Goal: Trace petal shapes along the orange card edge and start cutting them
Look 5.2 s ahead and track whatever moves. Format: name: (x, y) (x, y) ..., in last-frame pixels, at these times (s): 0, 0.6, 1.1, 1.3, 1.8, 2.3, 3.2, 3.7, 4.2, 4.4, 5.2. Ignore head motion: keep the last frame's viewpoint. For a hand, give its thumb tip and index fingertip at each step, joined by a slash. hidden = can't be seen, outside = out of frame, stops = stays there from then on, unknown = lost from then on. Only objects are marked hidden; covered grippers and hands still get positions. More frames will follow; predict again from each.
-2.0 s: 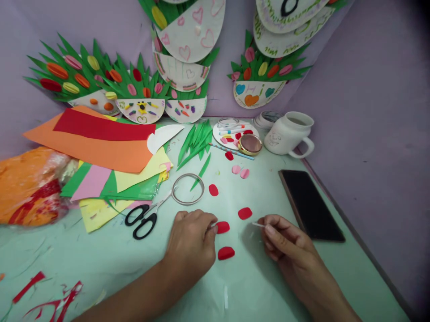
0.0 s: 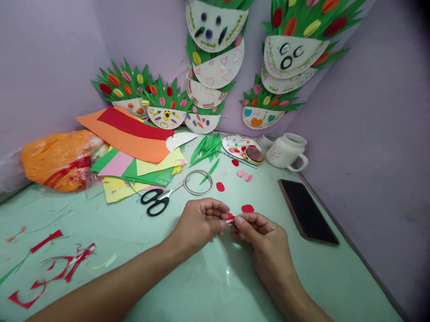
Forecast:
red paper petal: (230, 218) (229, 218) (229, 220) (228, 217) (230, 219) (229, 216) (226, 219) (228, 215) (230, 214) (226, 215) (222, 222)
left hand: (233, 227)/(229, 213) (233, 226)/(230, 213) (233, 224)/(226, 226) (227, 219)/(222, 221) (231, 224)/(226, 227) (229, 220)/(225, 224) (220, 222)/(227, 234) (224, 219)/(225, 226) (222, 216)/(230, 221) (221, 218)/(231, 229) (216, 218)/(221, 227)
right hand: (233, 217)/(235, 220) (231, 217)/(234, 220) (230, 218)/(234, 220) (245, 210)/(255, 205) (233, 217)/(230, 226) (232, 213)/(230, 224) (230, 224)/(221, 220) (232, 214)/(231, 210) (232, 214)/(229, 221) (229, 218)/(222, 221) (227, 225)/(217, 224)

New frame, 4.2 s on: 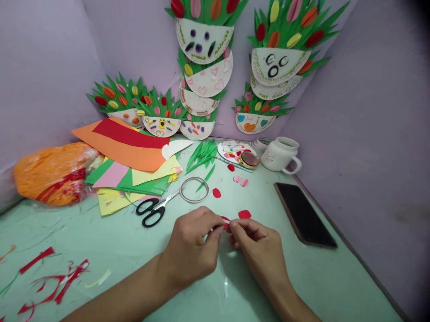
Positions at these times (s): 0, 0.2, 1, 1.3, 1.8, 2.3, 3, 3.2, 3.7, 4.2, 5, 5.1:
red paper petal: (226, 222) (222, 223) (218, 231) (221, 228) (221, 228) (222, 224) (218, 226) (218, 227) (218, 225) stops
left hand: (218, 225)/(225, 229) (218, 226)/(228, 237) (212, 226)/(218, 235) (218, 228)/(217, 245) (217, 230)/(217, 245) (218, 224)/(224, 229) (222, 230)/(217, 231) (222, 229)/(218, 231) (219, 229)/(216, 225) (214, 225)/(222, 234) stops
right hand: (228, 222)/(226, 229) (225, 226)/(219, 229) (223, 233)/(214, 233) (224, 229)/(216, 229) (225, 230)/(217, 229) (226, 226)/(219, 228) (222, 227)/(219, 231) (223, 228)/(218, 233) (221, 228)/(218, 233) (224, 229)/(216, 227) stops

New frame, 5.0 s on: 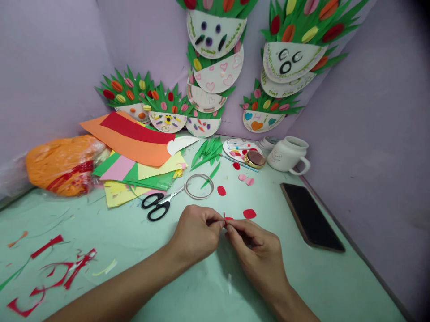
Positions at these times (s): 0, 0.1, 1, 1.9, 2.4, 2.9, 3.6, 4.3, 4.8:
red paper petal: (224, 219) (224, 220) (225, 224) (228, 223) (229, 226) (228, 223) (226, 219) (231, 233) (232, 220)
left hand: (222, 224)/(226, 233) (222, 224)/(227, 232) (227, 228)/(227, 229) (227, 223)/(225, 226) (222, 225)/(230, 236) (218, 230)/(223, 235) (220, 218)/(223, 223) (211, 213)/(217, 214) (229, 209)/(221, 229)
right hand: (230, 226)/(220, 223) (230, 226)/(221, 222) (229, 230)/(227, 232) (228, 227)/(229, 229) (229, 226)/(227, 231) (228, 231)/(222, 231) (229, 224)/(228, 226) (240, 237)/(243, 245) (240, 224)/(236, 228)

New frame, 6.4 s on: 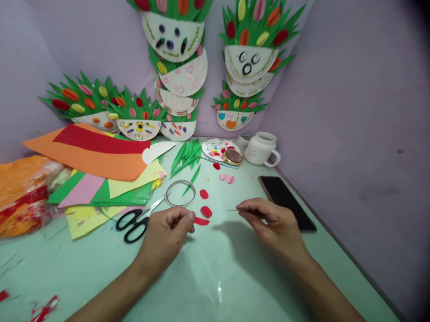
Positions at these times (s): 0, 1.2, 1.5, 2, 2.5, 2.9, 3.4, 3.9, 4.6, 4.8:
red paper petal: (201, 221) (215, 232) stops
left hand: (196, 214)/(191, 233) (212, 233)/(214, 239) (213, 233)/(214, 238) (212, 231)/(212, 237) (215, 233)/(217, 240) (217, 233)/(218, 237) (212, 232)/(209, 245) (216, 231)/(217, 242) (216, 231)/(210, 237) (221, 234)/(215, 243)
right hand: (239, 212)/(233, 213) (225, 229)/(216, 220) (225, 230)/(216, 221) (224, 229)/(217, 220) (217, 229)/(215, 222) (219, 228)/(218, 222) (218, 228)/(217, 224) (219, 231)/(218, 227) (218, 223)/(215, 230) (215, 224)/(219, 240)

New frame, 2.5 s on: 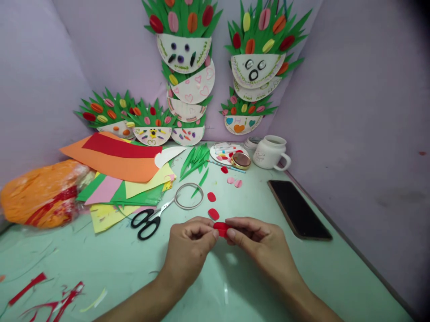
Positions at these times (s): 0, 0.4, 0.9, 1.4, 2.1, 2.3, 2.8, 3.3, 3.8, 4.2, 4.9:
red paper petal: (221, 233) (222, 232) (222, 232) (222, 234) (220, 230) (222, 232) (223, 226) (234, 228) (234, 228) hidden hidden
red paper petal: (221, 228) (221, 228) (221, 228) (221, 230) (219, 227) (221, 229) (222, 224) (236, 228) stops
red paper petal: (214, 214) (214, 214) (214, 214) (214, 214) (214, 214) (214, 214) (214, 214) (214, 214) (213, 223) (206, 223) (203, 218)
left hand: (220, 233)/(222, 240) (222, 232)/(223, 237) (218, 232)/(215, 245) (221, 230)/(222, 242) (222, 231)/(216, 237) (226, 233)/(221, 243) (226, 234)/(222, 249) (202, 215)/(209, 212) (204, 223)/(214, 227) (204, 224)/(211, 231) (194, 216)/(201, 227)
right hand: (223, 229)/(221, 223) (224, 228)/(224, 223) (224, 228)/(223, 224) (224, 231)/(224, 227) (224, 223)/(221, 231) (221, 224)/(224, 241) (221, 227)/(225, 231) (240, 218)/(234, 212) (241, 212)/(236, 210) (208, 232)/(193, 220) (201, 221)/(205, 224)

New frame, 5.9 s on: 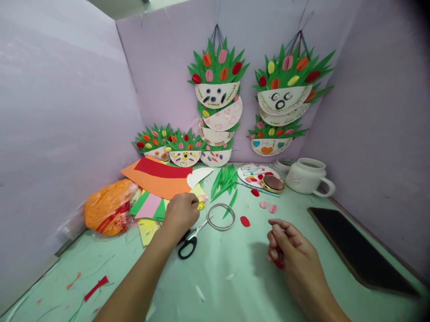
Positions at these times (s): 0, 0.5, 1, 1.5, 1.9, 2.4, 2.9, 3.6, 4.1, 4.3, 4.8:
thin tape roll: (221, 216) (239, 214) (249, 229) (243, 229) (243, 229) (247, 230) (247, 231) (217, 214) stops
red paper petal: hidden hidden hidden hidden hidden hidden hidden hidden (263, 247) (259, 246) (250, 244)
small white tape strip: hidden hidden hidden hidden hidden hidden hidden (256, 239) (241, 227) (250, 234) (238, 222)
left hand: (196, 207)/(202, 210) (233, 224)/(236, 228) (259, 245)/(256, 244) (256, 252)/(255, 248) (255, 251)/(254, 249) (256, 249)/(257, 248) (248, 243)/(251, 250) (237, 231)/(242, 232) (244, 233)/(242, 232) (256, 251)/(255, 239) (248, 241)/(239, 225)
right hand: (271, 223)/(269, 224) (270, 226)/(264, 225) (260, 237)/(256, 230) (259, 241)/(258, 246) (257, 241)/(255, 243) (258, 237)/(255, 238) (256, 241)/(256, 248) (255, 235)/(257, 242) (276, 226)/(260, 212) (274, 238)/(247, 216) (246, 246)/(250, 241)

